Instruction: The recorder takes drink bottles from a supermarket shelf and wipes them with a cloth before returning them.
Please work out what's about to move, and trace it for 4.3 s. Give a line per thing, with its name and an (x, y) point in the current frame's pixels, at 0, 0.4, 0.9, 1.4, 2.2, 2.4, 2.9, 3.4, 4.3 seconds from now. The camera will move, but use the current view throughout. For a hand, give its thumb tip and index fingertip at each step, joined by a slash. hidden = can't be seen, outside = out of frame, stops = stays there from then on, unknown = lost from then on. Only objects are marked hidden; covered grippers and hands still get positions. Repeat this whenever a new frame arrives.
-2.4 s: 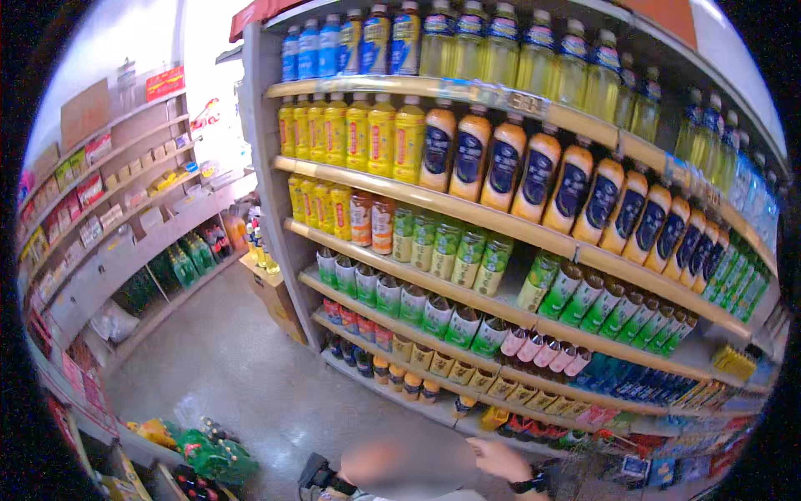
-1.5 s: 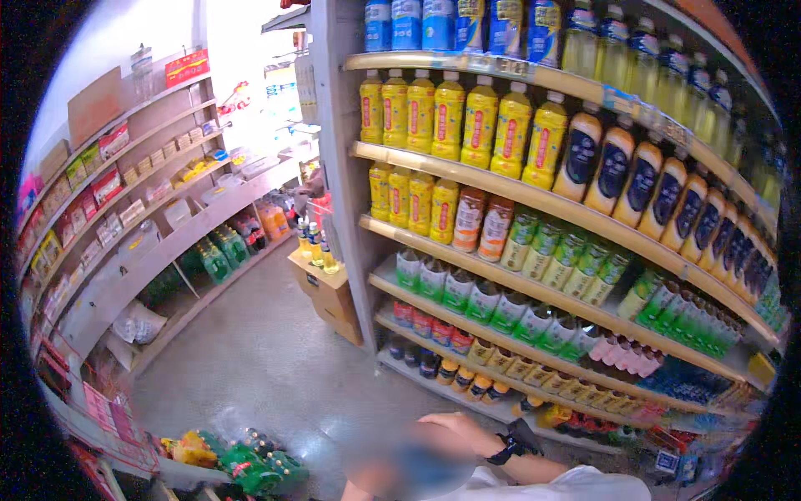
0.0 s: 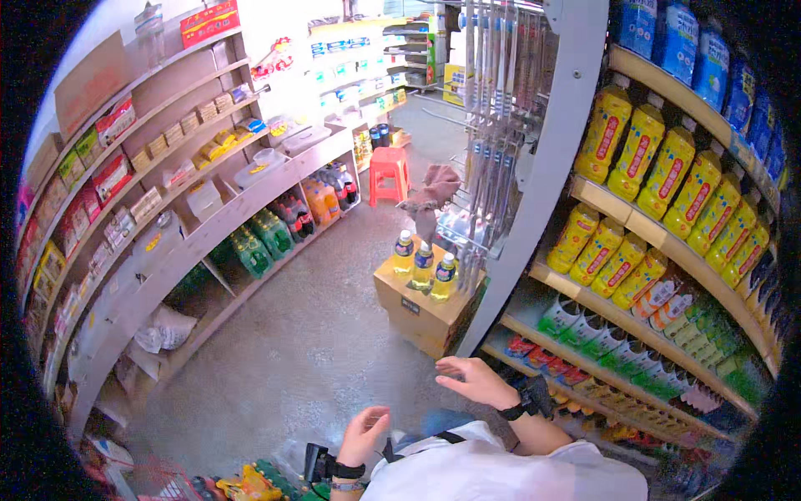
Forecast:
pale yellow drink bottle with blue label and white cap: (403, 254) (403, 254) (403, 254) (403, 254) (406, 251) (409, 267) (403, 266) (383, 262) (435, 343)
left hand: (388, 418)/(390, 411) (372, 399)/(375, 395) (350, 331)/(353, 331) (385, 272)/(387, 271) (406, 252)/(404, 232) (405, 266)/(409, 250) (407, 269)/(411, 258) (387, 261)/(388, 250) (419, 331)/(452, 319)
right hand: (441, 379)/(442, 363) (413, 353)/(416, 341) (383, 297)/(387, 289) (420, 269)/(424, 266) (443, 290)/(452, 289) (432, 293)/(442, 296) (430, 300)/(442, 305) (401, 275)/(418, 274) (417, 338)/(450, 343)

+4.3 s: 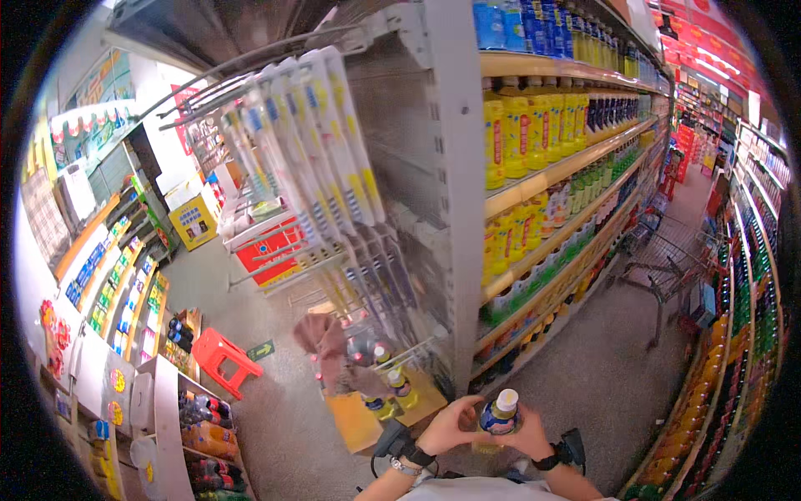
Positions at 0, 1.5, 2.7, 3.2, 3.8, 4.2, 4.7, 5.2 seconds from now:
pale yellow drink bottle with blue label and white cap: (496, 422) (633, 305) (663, 228) (650, 126) (627, 54) (607, 47) stops
left hand: (488, 434)/(482, 400) (628, 321)/(623, 305) (666, 241)/(657, 233) (654, 144)/(645, 134) (627, 62)/(622, 50) (608, 56)/(601, 43) (602, 62)/(598, 41) (602, 66)/(597, 56)
right hand: (490, 437)/(500, 408) (628, 312)/(633, 303) (667, 232)/(664, 232) (656, 133)/(649, 130) (632, 56)/(625, 48) (613, 50)/(604, 46) (604, 59)/(596, 56) (608, 64)/(601, 64)

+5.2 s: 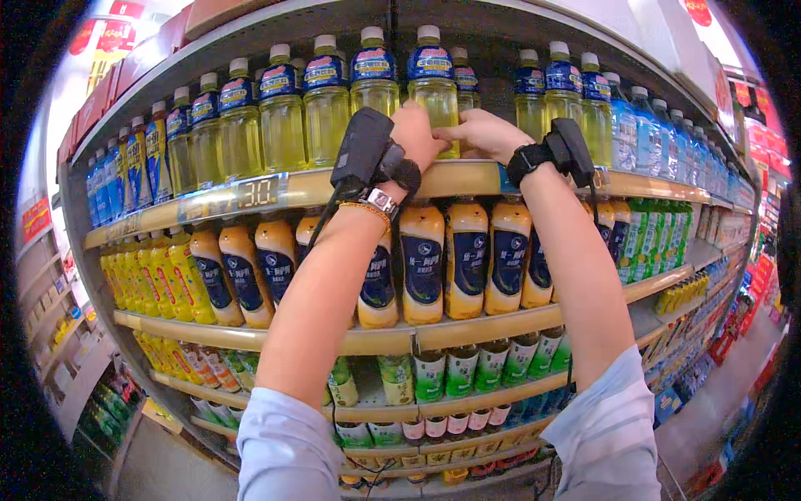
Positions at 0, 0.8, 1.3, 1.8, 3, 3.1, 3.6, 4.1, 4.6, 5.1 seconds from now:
pale yellow drink bottle with blue label and white cap: (432, 90) (432, 91) (435, 91) (430, 112) (430, 112) (430, 112) (430, 112) hidden hidden hidden
left hand: (446, 142)/(416, 119) (445, 137)/(418, 127) (435, 139)/(423, 138) (424, 131)/(414, 127) (395, 475)/(391, 471) (398, 478)/(393, 473) outside outside outside outside
right hand: (431, 133)/(439, 137) (436, 140)/(438, 134) (441, 136)/(459, 141) (482, 92)/(489, 92) (453, 462)/(445, 461) (450, 464)/(441, 462) (423, 490)/(416, 487) outside outside (184, 453)/(187, 452)

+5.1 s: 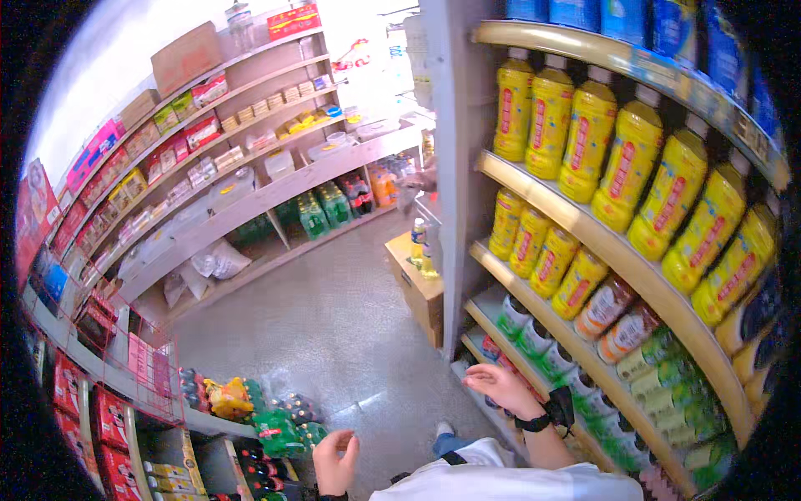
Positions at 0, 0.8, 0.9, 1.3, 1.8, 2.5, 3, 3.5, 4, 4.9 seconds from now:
pale yellow drink bottle with blue label and white cap: (418, 243) (418, 243) (418, 243) (418, 243) (418, 243) (421, 253) (406, 255) (353, 230) (355, 287) (335, 461)
left hand: (357, 440)/(351, 436) (356, 322)/(355, 317) (342, 307)/(342, 302) (332, 289)/(335, 285) (321, 268)/(323, 267) (346, 217)/(350, 219) (351, 197)/(355, 198) (343, 247)/(369, 248) (342, 299)/(369, 300) (314, 449)/(343, 477)
right hand: (469, 383)/(467, 376) (428, 309)/(432, 305) (417, 297)/(422, 294) (366, 275)/(376, 277) (387, 269)/(403, 267) (425, 245)/(437, 248) (409, 254)/(420, 258) (352, 224)/(363, 233) (341, 310)/(360, 320) (333, 440)/(344, 466)

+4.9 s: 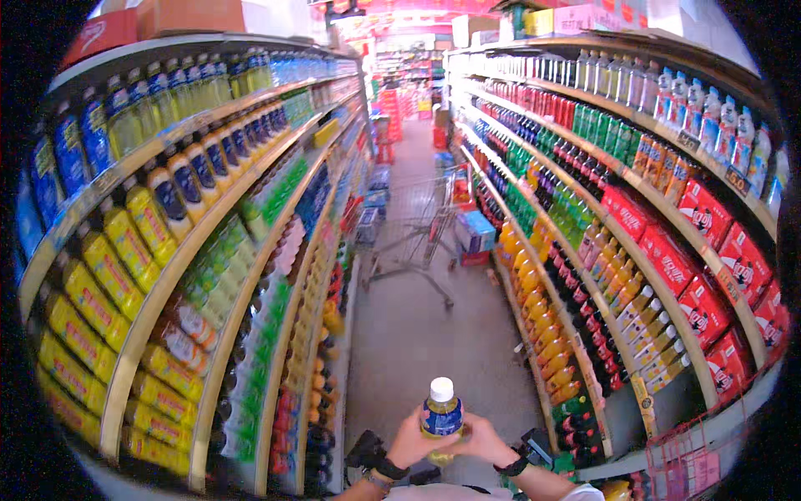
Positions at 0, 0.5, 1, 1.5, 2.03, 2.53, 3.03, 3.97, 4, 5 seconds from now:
pale yellow drink bottle with blue label and white cap: (441, 421) (396, 331) (389, 277) (393, 234) (347, 185) (294, 124) (244, 72) (208, 79) (209, 79) (204, 86)
left hand: (456, 436)/(441, 405) (400, 355)/(390, 330) (387, 313)/(377, 298) (405, 248)/(393, 239) (357, 198)/(345, 191) (306, 136)/(295, 132) (258, 77)/(249, 66) (228, 95)/(219, 86) (228, 96)/(218, 87) (224, 96)/(216, 96)
right hand: (443, 447)/(445, 420) (396, 360)/(399, 333) (388, 290)/(389, 277) (402, 244)/(398, 232) (354, 188)/(350, 187) (308, 122)/(299, 121) (266, 69)/(262, 62) (230, 89)/(226, 90) stops

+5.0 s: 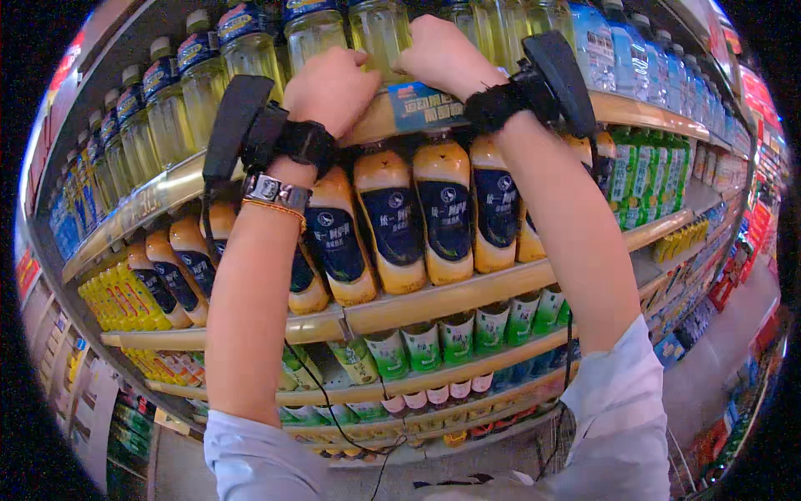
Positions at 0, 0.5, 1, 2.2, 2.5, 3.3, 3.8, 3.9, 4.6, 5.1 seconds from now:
pale yellow drink bottle with blue label and white cap: (380, 31) (385, 41) (380, 50) hidden hidden hidden hidden hidden hidden hidden
left hand: (371, 73)/(364, 67) (364, 55)/(361, 31) (407, 457)/(405, 445) outside outside outside outside outside (136, 492)/(137, 489) (123, 469)/(124, 467)
right hand: (404, 56)/(411, 51) (401, 21)/outside (483, 434)/(471, 426) (316, 498)/outside outside (181, 493)/(184, 497) (171, 475)/(176, 480) (163, 463)/(168, 469) (135, 442)/(139, 444) (160, 414)/(166, 402)

